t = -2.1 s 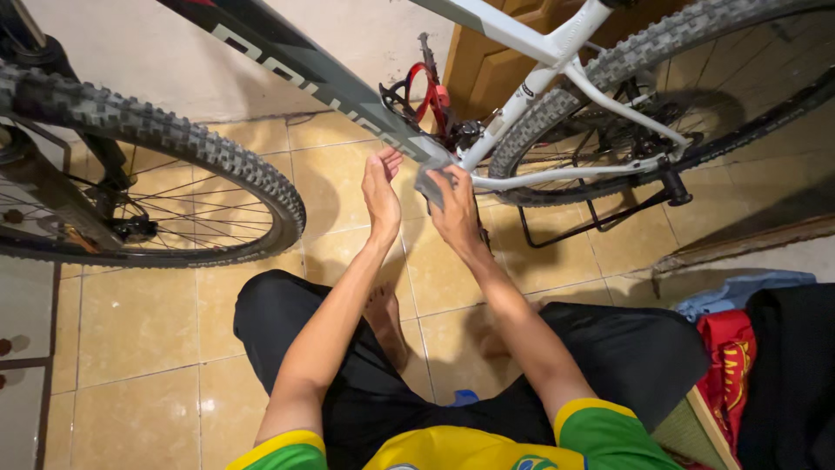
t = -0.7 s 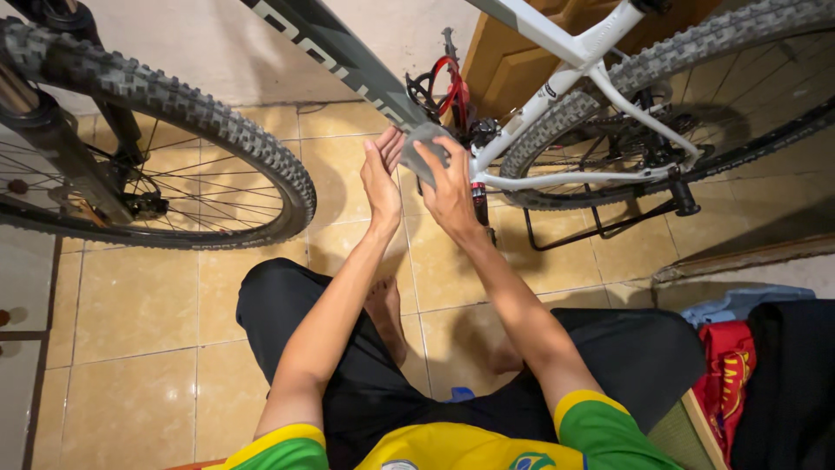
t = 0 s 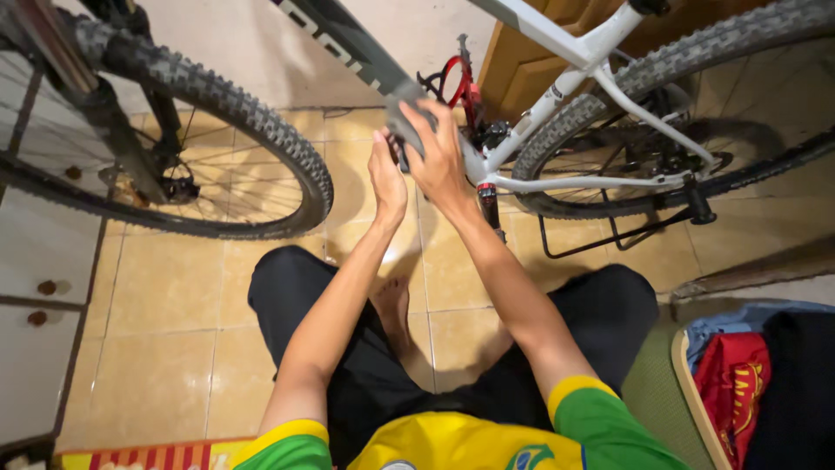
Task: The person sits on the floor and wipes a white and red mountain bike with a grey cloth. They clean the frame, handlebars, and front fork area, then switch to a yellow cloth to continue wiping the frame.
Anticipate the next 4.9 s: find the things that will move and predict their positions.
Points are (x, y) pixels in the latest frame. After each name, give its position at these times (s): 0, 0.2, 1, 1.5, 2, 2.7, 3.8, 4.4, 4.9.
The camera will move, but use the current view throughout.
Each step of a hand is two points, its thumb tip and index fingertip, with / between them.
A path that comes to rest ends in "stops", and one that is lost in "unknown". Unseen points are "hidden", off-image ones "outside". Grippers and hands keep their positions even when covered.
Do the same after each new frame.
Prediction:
grey cloth: (408, 115) (410, 102) (397, 81) (333, 43) outside outside outside outside outside
left hand: (375, 135)/(397, 125) (367, 131)/(387, 113) (334, 79)/(349, 58) (319, 96)/(341, 83) (278, 58)/(308, 44) outside outside outside outside
right hand: (410, 144)/(405, 107) (410, 132)/(407, 95) (397, 109)/(391, 66) (342, 77)/(326, 31) (297, 25)/outside outside outside outside outside

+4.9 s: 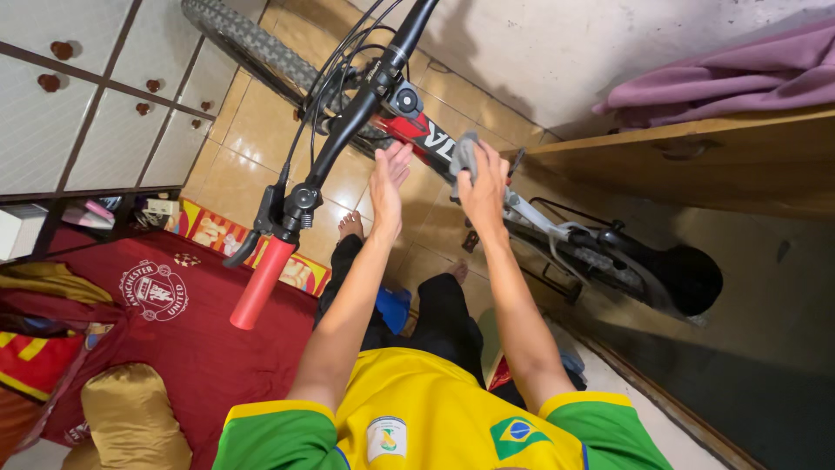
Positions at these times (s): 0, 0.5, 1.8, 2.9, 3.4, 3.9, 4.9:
grey cloth: (463, 158) (451, 154) (251, 215) (268, 191) (275, 188) (271, 167) (303, 117)
white and red mountain bike: (463, 167) (463, 167) (439, 164) (437, 177) (436, 173) (428, 174) (408, 166)
left hand: (376, 153)/(398, 142) (357, 160)/(366, 149) (262, 253)/(233, 229) (277, 247)/(236, 207) (297, 235)/(254, 201) (282, 218)/(256, 200) (284, 211)/(271, 185)
right hand: (465, 170)/(471, 138) (453, 162)/(461, 132) (297, 233)/(252, 213) (300, 216)/(253, 194) (310, 219)/(263, 190) (303, 200)/(264, 164) (334, 150)/(302, 106)

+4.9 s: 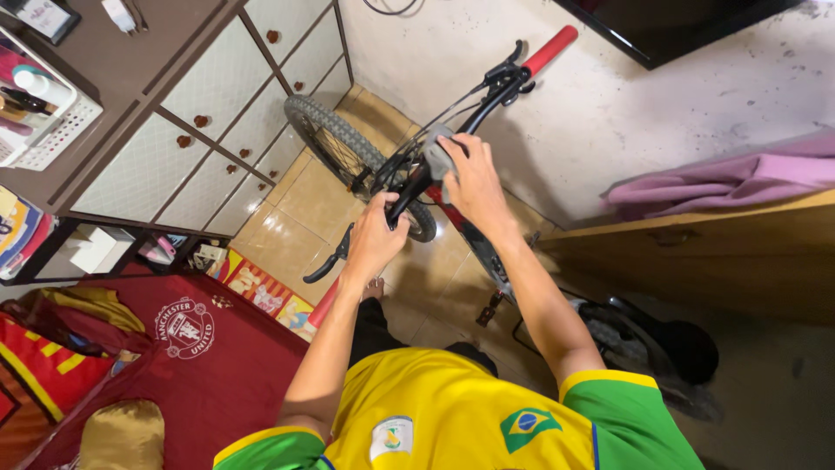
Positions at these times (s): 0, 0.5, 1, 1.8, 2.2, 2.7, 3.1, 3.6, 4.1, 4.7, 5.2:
grey cloth: (438, 151) (423, 183) (450, 170) (442, 180) (506, 119) (517, 111) (501, 175) (528, 236) (543, 257) (524, 238) (578, 298)
white and red mountain bike: (470, 222) (466, 258) (481, 252) (486, 261) (498, 253) (505, 247) (514, 243) (484, 243) stops
left hand: (404, 218)/(394, 200) (412, 223)/(401, 209) (410, 220)/(401, 209) (416, 224)/(408, 210) (417, 220)/(409, 207) (445, 218)/(435, 197) (463, 218)/(473, 174) (481, 221)/(501, 181) (494, 255)/(517, 224) (503, 256)/(521, 228) (502, 262)/(524, 228)
right hand: (452, 178)/(442, 144) (435, 213)/(423, 182) (461, 193)/(448, 165) (460, 205)/(446, 178) (513, 148)/(505, 114) (519, 138)/(518, 104) (504, 190)/(511, 170) (526, 246)/(538, 225) (533, 274)/(549, 250) (514, 263)/(529, 238) (577, 309)/(590, 290)

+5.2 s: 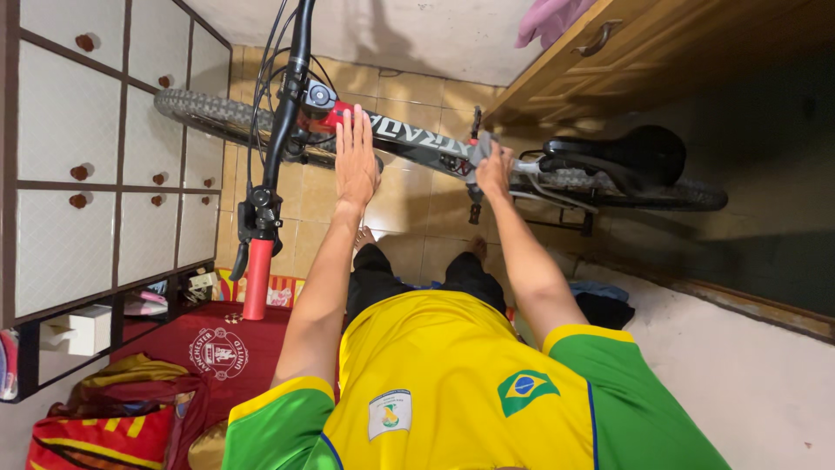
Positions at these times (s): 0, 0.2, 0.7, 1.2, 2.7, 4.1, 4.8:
grey cloth: (480, 149) (431, 137) (487, 151) (446, 137) (689, 138) (498, 136) (446, 125)
left hand: (368, 159)/(362, 113) (371, 159)/(367, 114) (397, 166)/(399, 126) (426, 170)/(430, 132) (561, 139)/(565, 142) (463, 160)/(451, 139) (439, 157)/(427, 122)
right hand: (484, 159)/(488, 134) (435, 157)/(435, 127) (492, 162)/(495, 136) (455, 168)/(447, 135) (681, 155)/(692, 132) (507, 161)/(504, 127) (454, 158)/(448, 127)

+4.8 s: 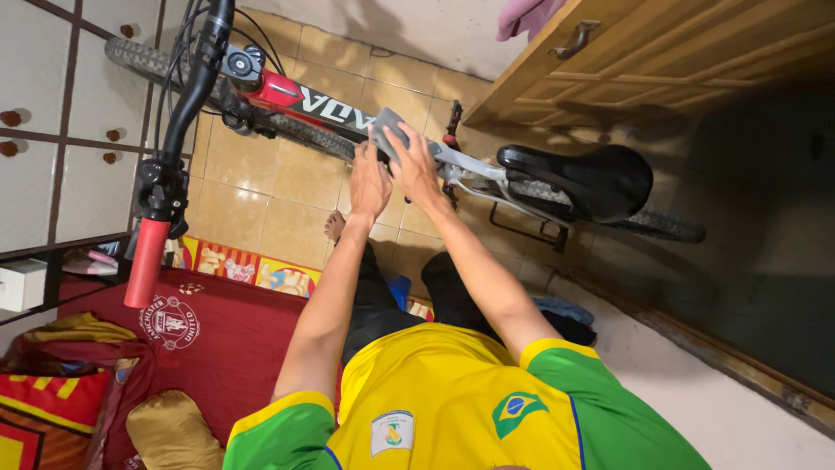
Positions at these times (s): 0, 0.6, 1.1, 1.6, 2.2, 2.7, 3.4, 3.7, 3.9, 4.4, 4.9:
grey cloth: (388, 131) (412, 139) (442, 157) (403, 175) (402, 199) (402, 213) (383, 203) (388, 210) (417, 220) stops
left hand: (380, 165)/(366, 126) (376, 172)/(380, 137) (373, 170)/(381, 130) (377, 183)/(385, 159) (377, 190)/(381, 182) (372, 193)/(364, 188) (376, 203)/(373, 188) (377, 213)/(381, 199) (386, 226)/(391, 209) (403, 233)/(408, 216) (403, 231)/(407, 212)
right hand: (396, 166)/(389, 133) (413, 162)/(416, 132) (440, 159)/(447, 134) (403, 194)/(403, 169) (399, 212)/(400, 197) (403, 219)/(405, 214) (380, 212)/(380, 204) (385, 214)/(383, 212) (412, 228)/(416, 221) (419, 232)/(429, 223) (418, 233)/(429, 223)

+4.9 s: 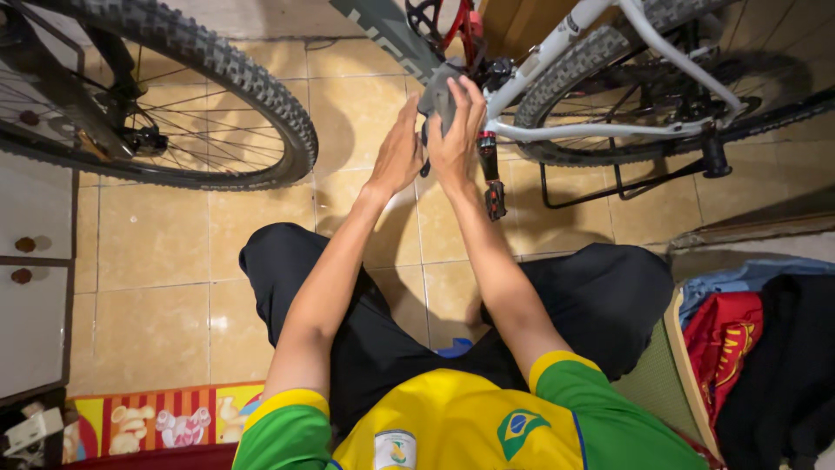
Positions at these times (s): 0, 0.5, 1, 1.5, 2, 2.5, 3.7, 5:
grey cloth: (441, 94) (445, 94) (477, 106) (479, 101) (507, 105) (490, 110) (472, 110) (227, 94)
left hand: (415, 136)/(413, 93) (423, 137)/(418, 96) (433, 136)/(433, 99) (449, 135)/(445, 94) (453, 128)/(456, 111) (468, 127)/(472, 96) (458, 121)/(461, 90) (190, 123)/(174, 93)
right hand: (441, 120)/(454, 87) (446, 120)/(458, 85) (478, 125)/(491, 93) (484, 109)/(498, 79) (509, 119)/(522, 91) (491, 125)/(501, 91) (471, 131)/(478, 99) (256, 114)/(224, 71)

